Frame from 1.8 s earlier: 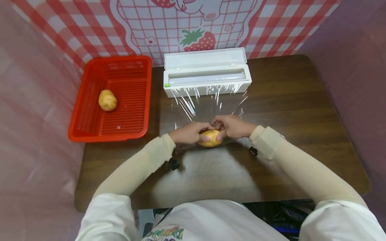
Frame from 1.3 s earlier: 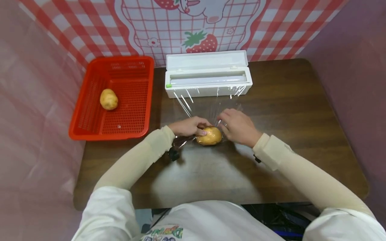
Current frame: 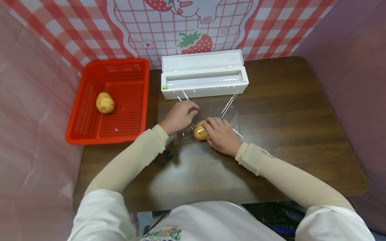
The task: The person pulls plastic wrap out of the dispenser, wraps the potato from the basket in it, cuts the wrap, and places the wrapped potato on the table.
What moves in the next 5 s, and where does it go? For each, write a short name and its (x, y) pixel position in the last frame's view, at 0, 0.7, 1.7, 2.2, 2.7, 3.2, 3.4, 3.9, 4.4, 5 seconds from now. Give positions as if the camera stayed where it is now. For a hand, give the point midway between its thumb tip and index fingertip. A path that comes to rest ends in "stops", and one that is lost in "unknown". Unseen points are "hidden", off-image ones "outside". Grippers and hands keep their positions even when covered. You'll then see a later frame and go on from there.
yellow potato: (203, 131) (205, 127) (205, 120) (205, 116) (207, 113) (202, 110) (202, 108) (203, 108) (201, 104) (201, 106)
clear plastic wrap sheet: (205, 112) (205, 111) (206, 107) (206, 107) (207, 107) (202, 107) (203, 106) (204, 106) (200, 104) (200, 108)
left hand: (204, 114) (210, 123) (210, 122) (209, 116) (207, 111) (204, 108) (204, 107) (203, 104) (202, 104) (173, 95)
right hand: (209, 131) (206, 126) (210, 120) (209, 114) (209, 109) (209, 108) (210, 110) (210, 106) (209, 103) (184, 91)

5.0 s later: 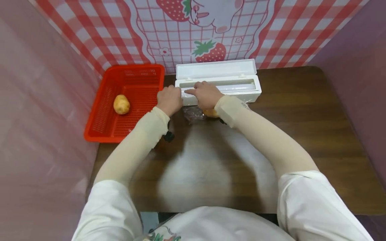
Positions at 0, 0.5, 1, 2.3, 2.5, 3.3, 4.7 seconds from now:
yellow potato: (212, 112) (212, 112) (212, 112) (212, 112) (212, 112) (213, 107) (215, 124)
clear plastic wrap sheet: (209, 114) (209, 114) (209, 114) (209, 114) (209, 114) (213, 108) (215, 125)
left hand: (186, 100) (188, 98) (187, 98) (185, 98) (184, 99) (209, 104) (216, 126)
right hand: (196, 96) (190, 98) (191, 98) (303, 109) unknown

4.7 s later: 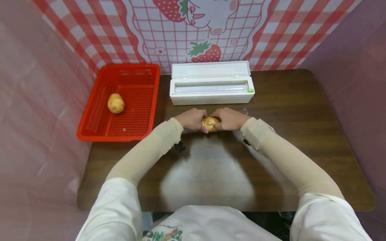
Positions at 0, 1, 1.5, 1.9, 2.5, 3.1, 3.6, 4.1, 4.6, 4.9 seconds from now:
clear plastic wrap sheet: (210, 124) (214, 122) (213, 123) (212, 124) (210, 125) (211, 122) (214, 132) (220, 137) (217, 134) (216, 131)
left hand: (212, 125) (216, 117) (215, 123) (213, 123) (209, 122) (211, 125) (221, 127) (222, 124) (220, 122) (220, 121)
right hand: (215, 123) (218, 120) (218, 118) (220, 119) (215, 124) (216, 122) (216, 115) (212, 109) (216, 111) (221, 123)

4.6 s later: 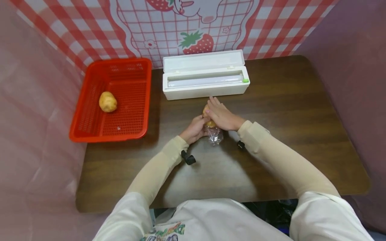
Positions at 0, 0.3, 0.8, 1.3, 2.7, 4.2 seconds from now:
clear plastic wrap sheet: (213, 129) (211, 125) (212, 124) (211, 123) (211, 122) (207, 121)
left hand: (216, 116) (215, 114) (216, 114) (216, 117) (220, 125) (204, 114)
right hand: (211, 105) (216, 117) (213, 120) stops

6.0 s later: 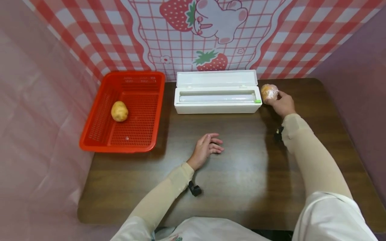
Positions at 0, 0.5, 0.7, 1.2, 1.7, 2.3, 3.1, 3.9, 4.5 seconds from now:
left hand: (218, 134) (218, 134) (218, 135) (215, 139) (201, 113) (186, 101) (187, 97) (187, 94) (184, 95)
right hand: (273, 95) (272, 97) (272, 98) (279, 93) (276, 90) (265, 92) (250, 97) (254, 95) (257, 90)

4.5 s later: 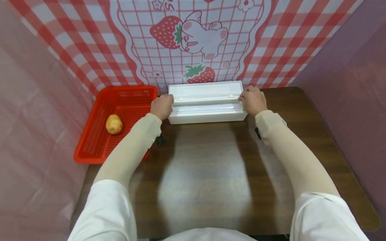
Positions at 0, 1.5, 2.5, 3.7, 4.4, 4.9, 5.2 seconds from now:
clear plastic wrap sheet: (207, 102) (206, 96) (207, 91) (208, 84) (209, 77) (209, 72) (209, 68)
left hand: (176, 105) (172, 94) (169, 82) (165, 67) (162, 55) (157, 44) (155, 36)
right hand: (243, 98) (248, 86) (252, 77) (258, 62) (264, 48) (268, 36) (272, 28)

